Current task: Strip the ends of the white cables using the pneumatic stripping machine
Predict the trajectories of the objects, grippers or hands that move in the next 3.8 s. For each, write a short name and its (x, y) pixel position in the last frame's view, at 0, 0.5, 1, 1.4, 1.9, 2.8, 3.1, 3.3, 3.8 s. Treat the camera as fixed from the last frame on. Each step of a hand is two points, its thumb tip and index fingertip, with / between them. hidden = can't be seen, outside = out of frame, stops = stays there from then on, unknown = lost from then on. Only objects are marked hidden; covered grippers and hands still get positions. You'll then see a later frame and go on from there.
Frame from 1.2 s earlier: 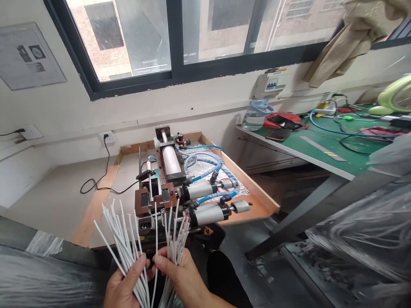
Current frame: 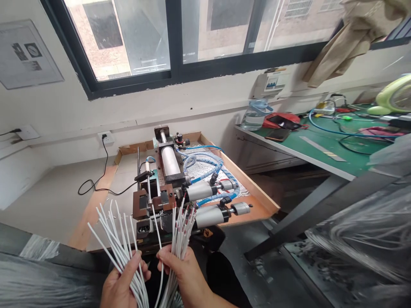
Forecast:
bundle of unstripped white cables: (127, 255) (130, 252) (124, 255) (129, 253) (129, 254) (131, 260) stops
bundle of stripped white cables: (179, 246) (165, 253) (174, 240) (168, 246) (174, 240) (180, 248) (179, 247) (168, 247) (176, 242)
left hand: (140, 253)/(140, 255) (144, 252)/(146, 249) (138, 251)/(138, 249) (144, 254)/(143, 252) (141, 258)/(138, 253) (146, 268)/(143, 266) (147, 266)/(143, 264) (151, 271)/(148, 264) (147, 267)/(142, 262)
right hand: (161, 250)/(160, 258) (148, 271)/(149, 270) (158, 242)/(157, 251) (154, 255)/(153, 260) (157, 241)/(157, 250) (166, 252)/(166, 261) (164, 248)/(166, 258) (151, 261)/(151, 261) (162, 246)/(159, 253)

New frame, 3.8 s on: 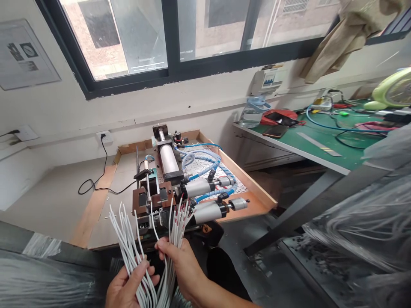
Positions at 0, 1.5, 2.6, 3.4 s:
bundle of stripped white cables: (175, 238) (167, 246) (173, 240) (172, 240)
left hand: (147, 262)/(143, 258) (142, 255)/(142, 253) (138, 255)/(138, 254) (141, 259)/(142, 254)
right hand: (161, 242)/(159, 248) (149, 260)/(150, 263) (158, 243)/(159, 256) (158, 244)/(157, 250)

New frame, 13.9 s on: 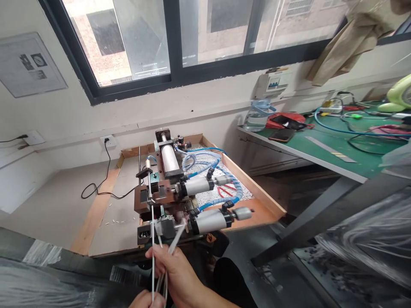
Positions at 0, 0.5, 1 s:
small bunch of white cables: (164, 261) (169, 257) (176, 294)
right hand: (156, 246)/(149, 257) (156, 242)/(152, 257) (174, 253)/(171, 270)

